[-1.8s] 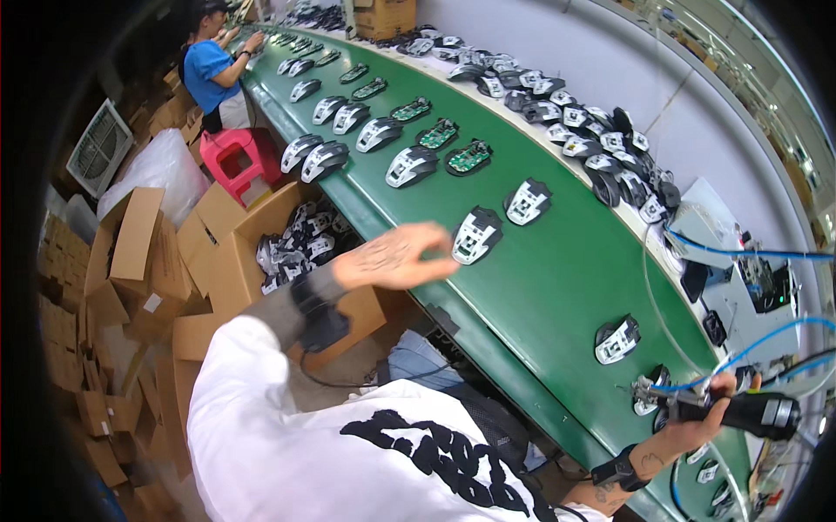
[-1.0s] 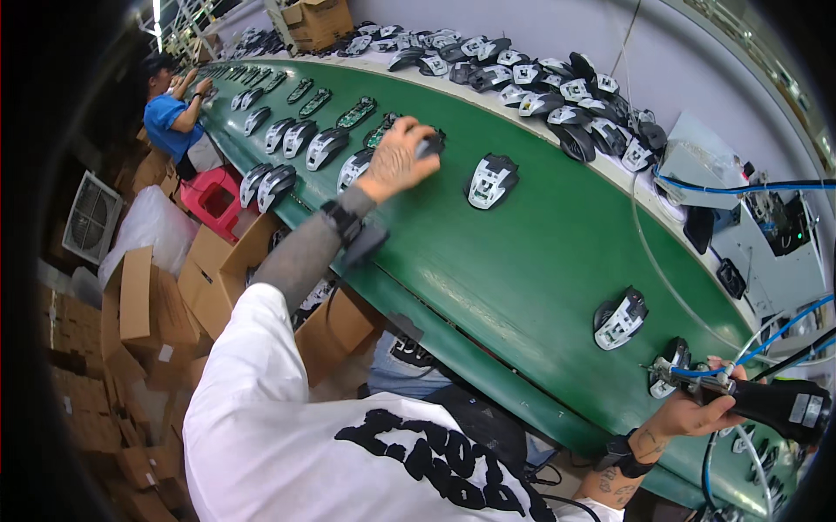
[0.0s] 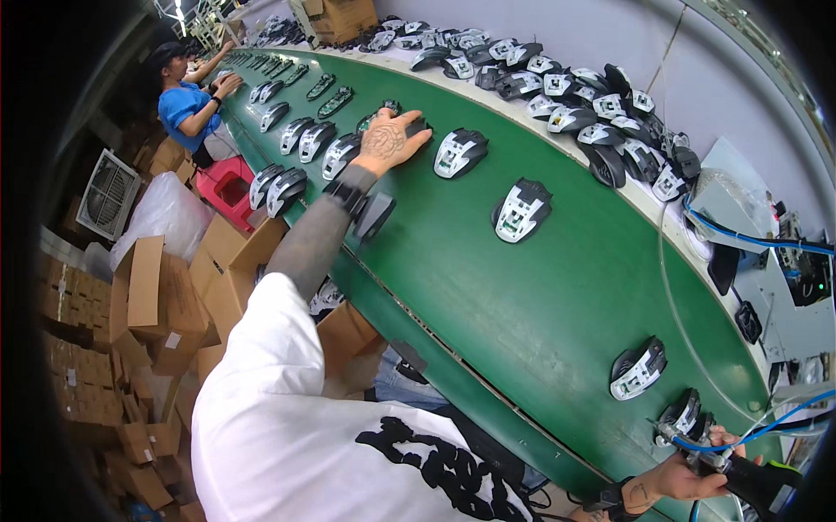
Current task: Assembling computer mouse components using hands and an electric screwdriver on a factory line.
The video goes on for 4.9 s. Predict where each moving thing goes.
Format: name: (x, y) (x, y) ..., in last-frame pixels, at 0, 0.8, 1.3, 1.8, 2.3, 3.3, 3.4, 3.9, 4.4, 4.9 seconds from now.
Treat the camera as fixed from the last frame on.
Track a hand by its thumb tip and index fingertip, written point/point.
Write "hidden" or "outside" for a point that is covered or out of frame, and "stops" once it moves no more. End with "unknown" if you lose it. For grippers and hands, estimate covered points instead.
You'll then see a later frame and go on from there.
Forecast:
electric screwdriver with blue hose: (738, 475) (734, 477) (730, 454) (751, 444) (750, 442) (747, 465) (746, 472) (735, 479) (742, 415) (742, 409)
black and silver mouse top shell: (521, 210) (521, 210) (521, 210) (568, 259) (580, 289) (656, 300) (654, 331) (612, 313) (580, 294) (581, 312)
black mouse base with circuit board: hidden hidden hidden hidden (608, 307) (636, 360) (636, 360) hidden hidden hidden
black and silver mouse top shell: (409, 128) (426, 154) stops
black and silver mouse top shell: (340, 154) (380, 106) (379, 111) (399, 130) stops
left hand: (428, 138)/(417, 113) (396, 114)/(378, 91) (396, 121)/(382, 101) (595, 254)/(579, 219) (591, 251)/(609, 236) (660, 294)/(646, 247) (645, 341)/(652, 297) (590, 320)/(614, 293) (570, 318)/(583, 265) (583, 324)/(596, 289)
right hand: (726, 477)/(755, 450) (718, 459)/(747, 448) (731, 467)/(747, 434) (769, 432)/(794, 409) (794, 459)/(814, 414) unknown

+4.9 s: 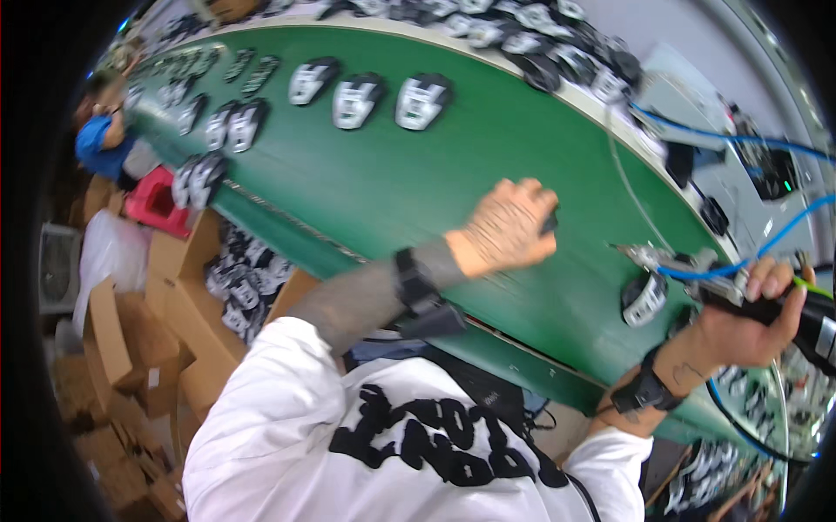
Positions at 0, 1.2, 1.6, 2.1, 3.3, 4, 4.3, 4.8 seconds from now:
electric screwdriver with blue hose: (738, 298) (723, 291) (715, 275) (733, 300) (741, 307) (716, 286) (709, 279) (693, 299)
black mouse base with circuit board: hidden (543, 222) (546, 229) (530, 211) (528, 222) (545, 235) (546, 240) (518, 178)
left hand: (547, 233)/(552, 195) (547, 197)/(567, 185) (553, 206)/(573, 192) (544, 188)/(547, 175) (534, 197)/(537, 181) (559, 214)/(575, 200) (560, 221)/(580, 206) (522, 147)/(533, 135)
right hand: (799, 300)/(801, 263) (811, 369)/(819, 320) (806, 332)/(807, 296) (819, 358)/(819, 324) (811, 367)/(821, 318) (808, 348)/(811, 306) (804, 345)/(805, 302) (805, 370)/(810, 311)

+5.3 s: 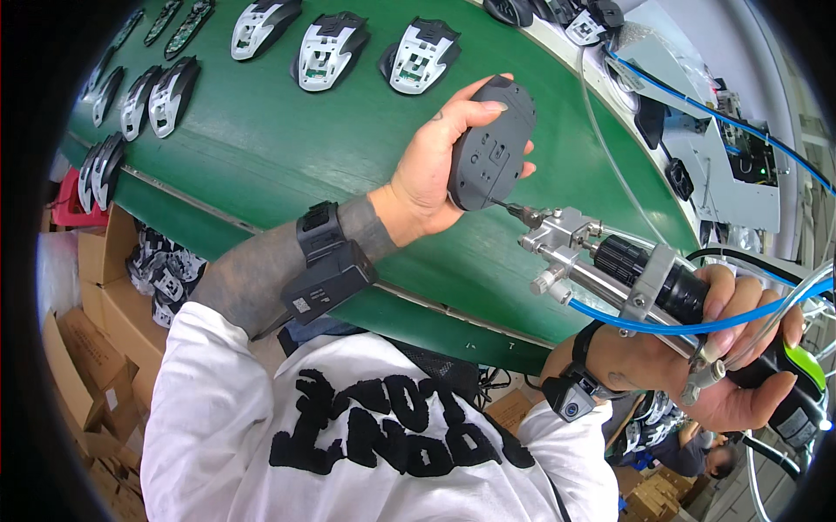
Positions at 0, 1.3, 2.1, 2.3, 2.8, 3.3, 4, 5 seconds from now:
electric screwdriver with blue hose: (666, 287) (658, 319) (719, 283) (710, 271) (710, 272) (710, 273) (684, 324) (667, 307)
black mouse base with circuit board: (491, 144) (504, 170) hidden hidden hidden hidden hidden hidden
black mouse base with circuit board: hidden hidden (515, 159) (512, 188) (517, 200) (506, 182) (497, 142) (484, 142)
left hand: (495, 106)/(511, 84) (504, 132)/(516, 116) (516, 122)/(539, 108) (526, 170)/(540, 137) (539, 177)/(553, 149) (509, 130)/(533, 124) (493, 90)/(519, 91) (464, 84)/(505, 82)
right hand: (779, 411)/(799, 328) (762, 448)/(793, 366) (789, 382)/(802, 340) (788, 384)/(798, 337) (788, 391)/(801, 341) (790, 375)/(799, 328) (769, 450)/(779, 404) (771, 432)/(797, 353)

